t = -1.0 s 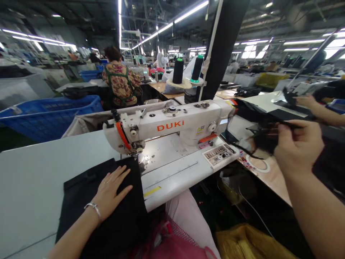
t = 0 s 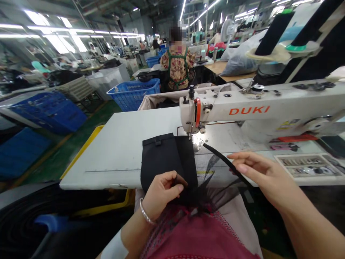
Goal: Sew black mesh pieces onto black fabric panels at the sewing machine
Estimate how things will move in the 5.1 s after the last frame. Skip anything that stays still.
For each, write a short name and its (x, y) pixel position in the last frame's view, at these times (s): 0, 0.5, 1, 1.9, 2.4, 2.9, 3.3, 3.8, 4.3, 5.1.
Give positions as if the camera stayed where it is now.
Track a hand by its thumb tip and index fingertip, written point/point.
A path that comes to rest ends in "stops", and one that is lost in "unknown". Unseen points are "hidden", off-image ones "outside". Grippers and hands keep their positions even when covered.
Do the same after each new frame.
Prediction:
long black fabric panel: (168, 164) (168, 164) (168, 164) (168, 174) (171, 172) (172, 170) (174, 168) (174, 168) (173, 170) (171, 160)
black mesh piece with bound edge: (216, 183) (203, 181) (194, 175) (170, 165) (172, 159) (173, 158) (174, 157) (174, 155) (174, 155) (173, 151)
left hand: (186, 187)/(187, 186) (174, 176)/(170, 175) (157, 161)/(165, 164) (185, 156)/(189, 150) (184, 155)/(194, 147) (185, 155)/(193, 145) (185, 154)/(192, 145) (184, 152)/(192, 144) (184, 150)/(192, 142) (189, 172)/(193, 172)
right hand: (237, 168)/(230, 158) (225, 170)/(229, 175) (227, 185)/(221, 181) (187, 183)/(180, 170) (193, 166)/(186, 162) (197, 153)/(192, 147) (197, 153)/(192, 148) (196, 152)/(192, 146) (195, 152)/(191, 143) (203, 176)/(194, 170)

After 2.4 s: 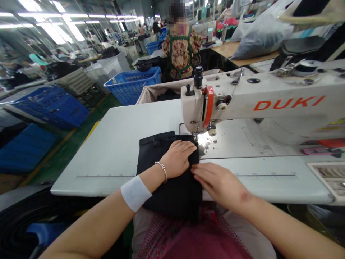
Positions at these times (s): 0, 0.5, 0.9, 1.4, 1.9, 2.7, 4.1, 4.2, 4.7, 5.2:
long black fabric panel: (171, 183) (172, 180) (175, 178) (174, 178) (174, 180) (171, 169) (174, 181) (173, 181) (172, 172) (156, 191)
black mesh piece with bound edge: (172, 165) (174, 162) (175, 161) (175, 159) (175, 158) (174, 155) (173, 146) (173, 145) (173, 144) (175, 143)
left hand: (187, 159)/(199, 149) (189, 159)/(198, 147) (188, 158)/(197, 147) (187, 156)/(197, 145) (187, 153)/(197, 143) (193, 183)/(199, 182) (194, 156)/(196, 147) (194, 154)/(196, 145) (157, 124)/(156, 122) (106, 165)/(102, 165)
right hand: (199, 175)/(189, 170) (203, 157)/(197, 149) (203, 157)/(197, 150) (202, 156)/(196, 148) (201, 155)/(196, 145) (211, 188)/(200, 181) (206, 182)/(198, 174) (205, 179)/(197, 171) (205, 174)/(197, 165) (204, 175)/(197, 166)

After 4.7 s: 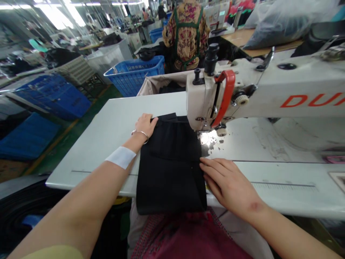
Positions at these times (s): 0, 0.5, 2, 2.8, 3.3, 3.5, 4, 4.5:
long black fabric panel: (171, 173) (153, 192) (170, 200) (167, 179) (168, 174) (168, 174) (162, 177) (186, 190)
black mesh piece with bound edge: (174, 142) (176, 140) (176, 140) (174, 126) (174, 122) (175, 122) (173, 122) (169, 129)
left hand: (158, 119)/(157, 117) (102, 161)/(98, 160) (195, 167)/(203, 163) (194, 149)/(200, 146) (194, 141)/(198, 140) (194, 141)/(199, 140) (193, 139)/(198, 139) (189, 155)/(198, 143)
right hand: (208, 178)/(200, 167) (207, 178)/(199, 167) (210, 181)/(200, 171) (209, 171)/(198, 161) (206, 168)/(198, 157) (206, 168)/(198, 157) (183, 167)/(186, 162) (242, 232)/(237, 212)

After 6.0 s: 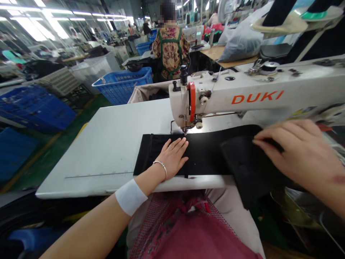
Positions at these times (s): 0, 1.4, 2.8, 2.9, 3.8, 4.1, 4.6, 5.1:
long black fabric panel: (216, 151) (217, 148) (212, 144) (212, 143) (211, 134) (211, 133) (211, 132) (211, 129)
black mesh piece with bound edge: (159, 150) (167, 153) (163, 146) (163, 145) (161, 134) (162, 133) (165, 132) (165, 128)
left hand: (187, 158)/(190, 143) (188, 180)/(189, 178) (187, 153)/(190, 143) (187, 151)/(190, 142) (184, 139)/(185, 135) (183, 135)/(184, 133) (181, 146)/(187, 144) (183, 145)/(187, 143)
right hand: (257, 148)/(252, 143) (208, 176)/(202, 167) (194, 179)/(187, 174) (194, 178)/(187, 172) (191, 163)/(186, 158) (191, 160)/(187, 154) (193, 154)/(187, 150) (193, 149)/(187, 146)

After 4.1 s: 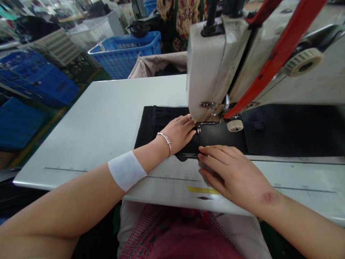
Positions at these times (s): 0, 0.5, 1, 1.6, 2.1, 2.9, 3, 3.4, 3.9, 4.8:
long black fabric panel: (243, 135) (243, 133) (244, 127) (245, 125) (247, 121) (248, 119) (248, 118) (173, 123) (173, 119) (175, 122)
black mesh piece with bound edge: (166, 124) (170, 123) (170, 118) (172, 119) (172, 113) (171, 101) (170, 102) (173, 174) (178, 172) (172, 149)
left hand: (195, 130)/(197, 126) (192, 147)/(200, 144) (194, 146)/(200, 142) (196, 149)/(201, 146) (197, 143)/(202, 139) (182, 126)/(188, 122) (178, 126)/(180, 120) (192, 155)/(197, 138) (185, 153)/(200, 143) (195, 177)/(200, 175)
right hand: (205, 170)/(199, 160) (208, 161)/(199, 154) (209, 154)/(200, 147) (213, 149)/(205, 143) (211, 144)/(204, 134) (211, 146)/(203, 137) (211, 148)/(202, 140) (208, 160)/(199, 149) (209, 160)/(199, 155) (212, 165)/(202, 161)

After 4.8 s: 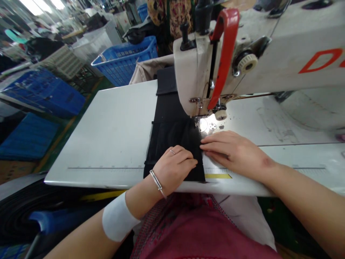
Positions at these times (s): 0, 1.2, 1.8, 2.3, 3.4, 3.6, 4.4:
long black fabric panel: (174, 119) (171, 112) (170, 98) (169, 101) (169, 98) (169, 97) (168, 91)
black mesh piece with bound edge: (172, 142) (170, 131) (166, 118) (170, 119) (169, 116) (170, 115) (167, 109)
left hand: (195, 165)/(199, 163) (195, 148)/(199, 139) (195, 134)/(196, 127) (192, 137)/(197, 136) (196, 142)/(199, 133) (196, 140)/(198, 131) (194, 133)/(197, 126)
right hand: (209, 153)/(200, 150) (206, 163)/(195, 155) (205, 148)/(197, 141) (204, 145)/(201, 146) (202, 142)/(198, 137) (202, 140)/(198, 135) (204, 137)/(198, 132)

